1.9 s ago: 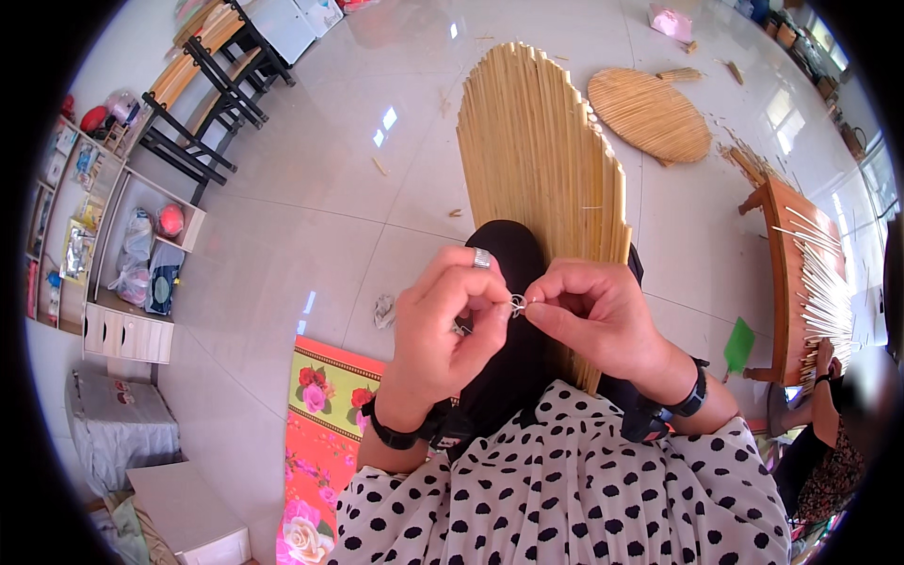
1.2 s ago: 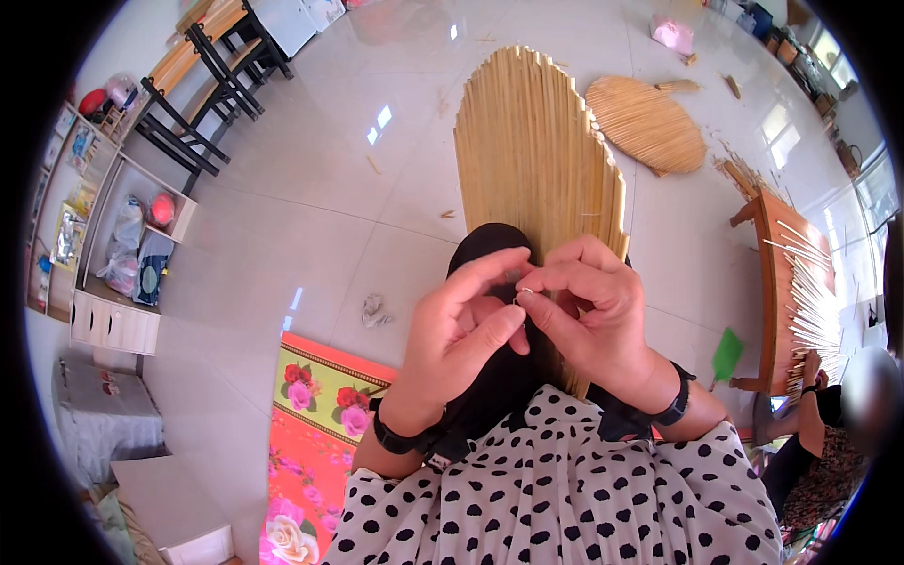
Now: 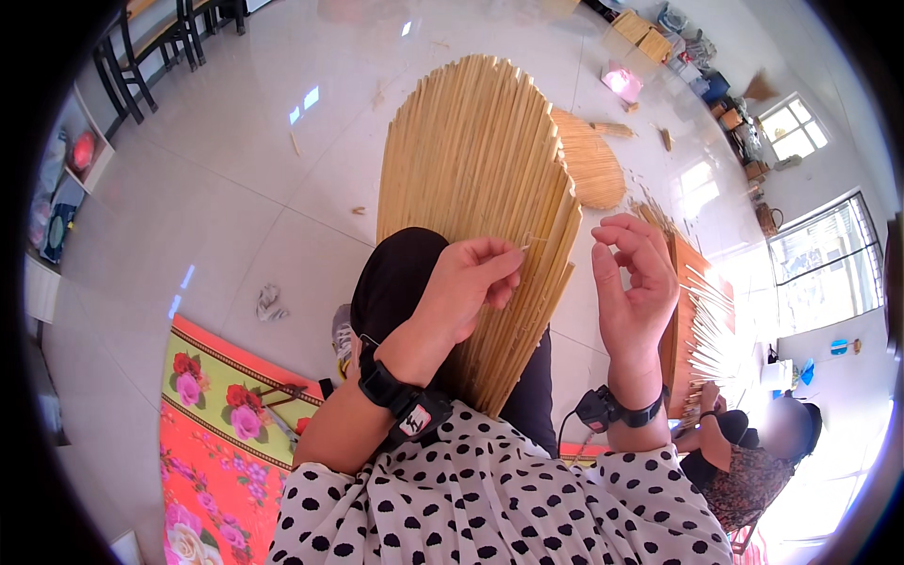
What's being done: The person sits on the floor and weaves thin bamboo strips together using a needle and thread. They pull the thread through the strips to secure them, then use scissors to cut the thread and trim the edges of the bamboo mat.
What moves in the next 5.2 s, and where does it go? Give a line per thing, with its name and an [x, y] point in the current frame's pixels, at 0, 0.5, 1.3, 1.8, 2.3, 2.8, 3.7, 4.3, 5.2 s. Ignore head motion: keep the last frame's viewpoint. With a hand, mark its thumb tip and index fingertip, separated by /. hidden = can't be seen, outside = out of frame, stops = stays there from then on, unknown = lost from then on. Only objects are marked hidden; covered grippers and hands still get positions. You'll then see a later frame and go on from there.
white thread with needle: [528, 244] [536, 241] [541, 242] [536, 243] [546, 251] [522, 251] [516, 243] [524, 238] [513, 240]
left hand: [516, 252]/[516, 263] [530, 244]/[530, 258] [538, 249]/[539, 262] [545, 253]/[544, 265] [543, 261]/[542, 269] [495, 268]/[488, 266] [491, 249]/[486, 249] [500, 242]/[499, 239] [475, 244]/[470, 243]
right hand: [597, 246]/[601, 232] [592, 238]/[596, 219] [573, 236]/[572, 217] [552, 233]/[547, 229] [557, 225]/[558, 224] [558, 225]/[562, 222] [571, 252]/[576, 238] [575, 265]/[579, 249] [557, 259]/[553, 256]

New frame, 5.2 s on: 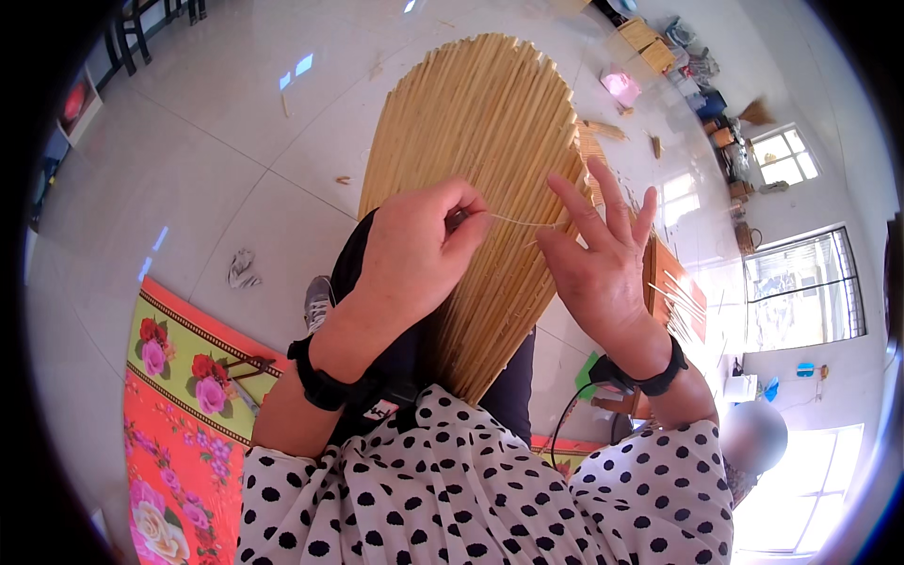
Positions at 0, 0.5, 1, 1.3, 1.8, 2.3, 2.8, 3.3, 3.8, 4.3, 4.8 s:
white thread with needle: [517, 222] [504, 252] [506, 277] [402, 303] [357, 300] [503, 237] [525, 209] [523, 279] [419, 300] [429, 303] [438, 305]
green-handled scissors: [249, 400] [249, 400] [249, 400] [249, 400] [249, 400] [249, 400] [249, 400] [249, 400] [249, 400] [260, 404] [272, 423]
left hand: [480, 221]/[474, 219] [461, 273]/[462, 265] [482, 291]/[486, 285] [528, 325]/[533, 323] [495, 284]/[501, 288] [449, 247]/[448, 247] [483, 202]/[483, 205] [493, 292]/[508, 271] [229, 369]/[221, 370] [282, 420]/[266, 426] [269, 415]/[265, 413]
right hand: [558, 246]/[555, 242] [571, 229]/[572, 227] [576, 219]/[576, 219] [570, 220]/[564, 211] [593, 204]/[601, 191] [551, 239]/[560, 243] [551, 242]/[560, 242] [546, 269]/[542, 249] [597, 262]/[594, 255] [574, 292]/[565, 276] [567, 227]/[568, 210]

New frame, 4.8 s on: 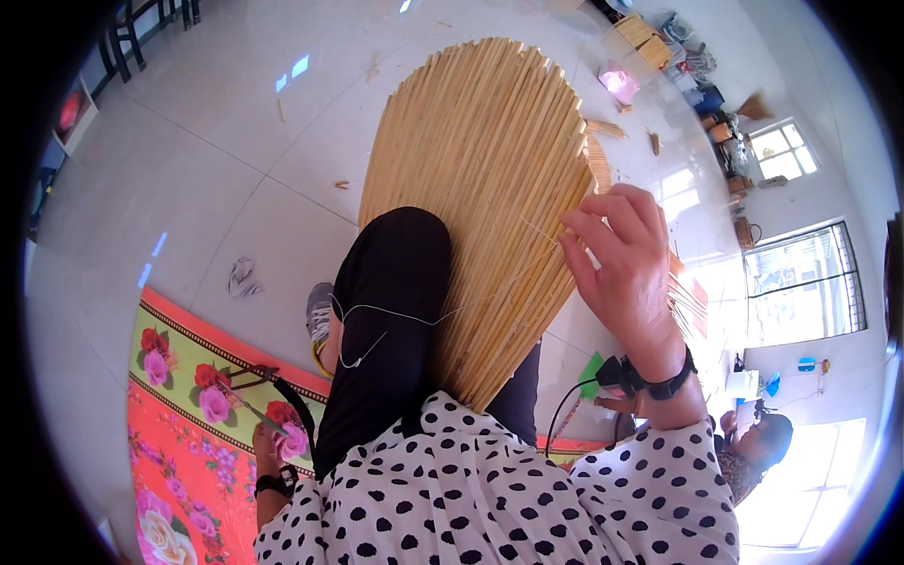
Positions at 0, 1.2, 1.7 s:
green-handled scissors: [278, 442] [522, 348] [543, 344]
left hand: [272, 424]/[268, 422] [498, 442]/[515, 394] [515, 437]/[530, 395]
right hand: [571, 236]/[572, 219] [587, 235]/[587, 234] [594, 238]/[594, 231]

